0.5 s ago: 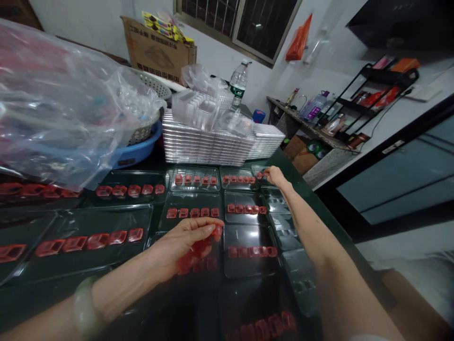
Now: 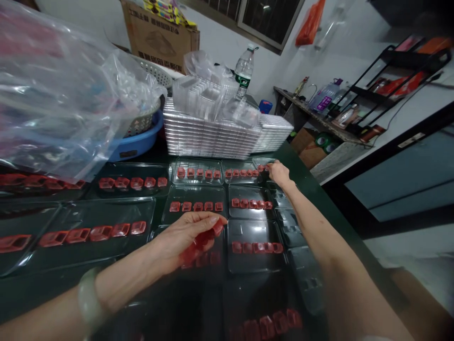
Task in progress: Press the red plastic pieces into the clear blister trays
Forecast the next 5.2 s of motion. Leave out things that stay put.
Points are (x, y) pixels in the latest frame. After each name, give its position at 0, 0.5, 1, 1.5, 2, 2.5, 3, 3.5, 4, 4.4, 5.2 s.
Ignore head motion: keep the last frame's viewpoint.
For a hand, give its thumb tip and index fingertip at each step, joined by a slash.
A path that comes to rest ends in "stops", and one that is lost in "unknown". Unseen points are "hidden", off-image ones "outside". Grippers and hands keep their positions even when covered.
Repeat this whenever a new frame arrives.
handful of red plastic pieces: (201, 242) (198, 244) (197, 244) (203, 247) (196, 241) (210, 234) (210, 246) (221, 244) (222, 234) (203, 226) (198, 230)
red plastic piece: hidden hidden hidden hidden hidden (227, 216) (232, 235) (240, 225) (272, 181) (272, 165) (271, 165)
left hand: (220, 217)/(225, 221) (217, 219)/(223, 222) (216, 219)/(222, 223) (223, 222)/(228, 227) (216, 220)/(222, 222) (224, 208)/(226, 217) (232, 231)/(233, 241) (244, 223)/(241, 229) (247, 215)/(246, 219) (226, 211)/(226, 210) (222, 209)/(225, 214)
right hand: (267, 169)/(268, 170) (265, 166)/(265, 167) (265, 166)/(267, 166) (263, 170)/(265, 167) (262, 167)/(264, 164) (250, 188)/(249, 180) (234, 235)/(233, 235) (249, 230)/(244, 219) (274, 183)/(272, 178) (272, 165)/(272, 164) (269, 165)/(270, 161)

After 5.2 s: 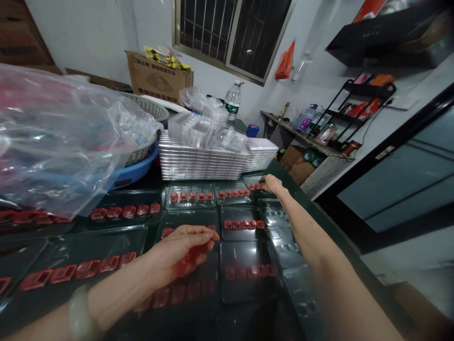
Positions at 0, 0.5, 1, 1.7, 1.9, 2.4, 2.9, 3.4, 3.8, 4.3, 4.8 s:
handful of red plastic pieces: (192, 257) (190, 257) (203, 240) (213, 241) (213, 238) (212, 230) (199, 232) (200, 232) (200, 235) (190, 252) (194, 245)
red plastic piece: (263, 184) (260, 182) (261, 186) (239, 230) (239, 230) (264, 192) (262, 184) (262, 181) hidden hidden hidden
left hand: (215, 234)/(218, 237) (215, 236)/(217, 237) (221, 216)/(226, 210) (241, 239)/(242, 243) (241, 238)/(239, 249) (233, 231)/(236, 222) (217, 231)/(222, 230) (217, 235)/(225, 233) (220, 232)/(224, 235) (215, 235)/(218, 237) (212, 222)/(216, 224)
right hand: (260, 184)/(262, 180) (257, 182)/(260, 183) (262, 184)/(258, 188) (238, 233)/(235, 233) (240, 230)/(238, 230) (265, 195)/(264, 193) (260, 186)/(259, 185) (257, 185)/(260, 185) stops

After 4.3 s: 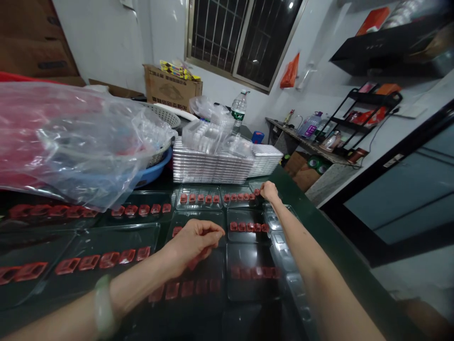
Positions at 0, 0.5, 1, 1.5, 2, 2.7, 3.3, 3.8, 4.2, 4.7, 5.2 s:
handful of red plastic pieces: (201, 248) (204, 242) (210, 238) (224, 246) (240, 254) (253, 278) (256, 291) (254, 310) (253, 309) (252, 308) (244, 259)
red plastic piece: hidden hidden hidden (240, 230) (264, 237) (271, 270) (275, 285) (281, 293) (272, 290) (278, 287) (288, 206)
left hand: (223, 233)/(225, 236) (221, 221)/(223, 224) (222, 225)/(226, 219) (233, 209)/(245, 230) (260, 238)/(261, 234) (276, 273)/(277, 280) (279, 285)/(278, 290) (282, 311)/(286, 317) (270, 304)/(281, 317) (286, 290)/(282, 296) (263, 237)/(262, 247)
right hand: (260, 191)/(262, 189) (261, 190)/(264, 189) (273, 199)/(275, 198) (243, 235)/(238, 229) (269, 239)/(265, 242) (275, 277)/(270, 272) (282, 296)/(275, 299) (284, 311)/(285, 321) (277, 312)/(275, 319) (290, 301)/(283, 285) (290, 209)/(288, 206)

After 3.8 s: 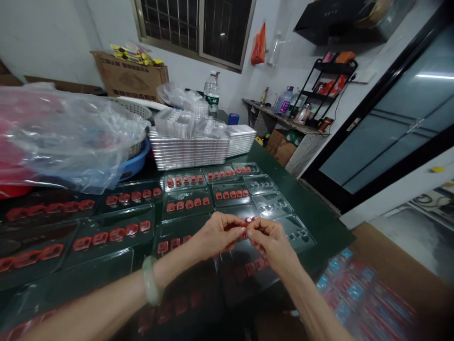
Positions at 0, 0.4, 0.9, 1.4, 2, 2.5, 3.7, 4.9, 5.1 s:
handful of red plastic pieces: (230, 234) (229, 233) (228, 232) (223, 212) (215, 217) (216, 214) (233, 225) (232, 210) (221, 214)
red plastic piece: (248, 223) (242, 223) (245, 220) (258, 173) (254, 169) stops
red plastic piece: hidden hidden hidden hidden hidden hidden (245, 208) (262, 168) (259, 168)
left hand: (247, 229)/(251, 233) (239, 228)/(247, 234) (249, 217)/(247, 223) (236, 194)/(237, 202) (228, 199)/(229, 204) (219, 186)/(232, 195) (246, 202)/(244, 213) (243, 194)/(245, 201) (235, 197)/(238, 204)
right hand: (250, 231)/(251, 236) (245, 232)/(243, 236) (252, 223)/(246, 214) (259, 174)/(259, 173) (252, 166)/(254, 168) (240, 183)/(239, 179) (248, 210)/(247, 207) (260, 168)/(263, 168) (259, 165)/(260, 165)

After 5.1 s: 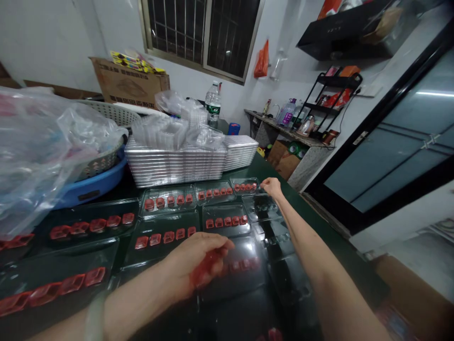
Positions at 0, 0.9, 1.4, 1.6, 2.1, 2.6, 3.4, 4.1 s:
handful of red plastic pieces: (207, 266) (203, 264) (202, 262) (202, 255) (226, 314) outside outside outside
left hand: (228, 238)/(233, 248) (223, 237)/(227, 246) (217, 233)/(222, 242) (213, 226)/(222, 233) (234, 272)/(242, 281) outside/(249, 332) outside outside
right hand: (262, 182)/(263, 182) (256, 183)/(257, 182) (256, 188)/(260, 186) (263, 189)/(268, 180) outside/(233, 324) outside outside outside

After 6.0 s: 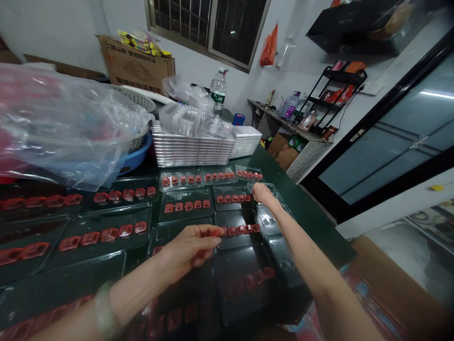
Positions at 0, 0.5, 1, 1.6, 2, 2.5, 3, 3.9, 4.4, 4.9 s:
handful of red plastic pieces: (204, 246) (196, 245) (208, 262) (201, 265) (209, 251) (217, 239) (222, 230) (210, 234) (214, 252) (217, 257)
red plastic piece: hidden (210, 242) (230, 257) (224, 272) (228, 276) (242, 256) (268, 196) (262, 197) (265, 202) (265, 202)
left hand: (222, 237)/(223, 231) (214, 240)/(213, 234) (227, 249)/(232, 242) (222, 261)/(223, 266) (225, 261)/(222, 268) (240, 244)/(236, 241) (232, 218)/(233, 217) (214, 214)/(223, 220) (227, 228)/(235, 234) (233, 239)/(234, 235)
right hand: (250, 193)/(252, 189) (238, 216)/(235, 205) (235, 254)/(233, 249) (227, 271)/(233, 262) (232, 268)/(236, 257) (243, 258)/(239, 246) (265, 197)/(265, 194) (259, 197)/(259, 193) (230, 251)/(228, 243) (236, 248)/(233, 244)

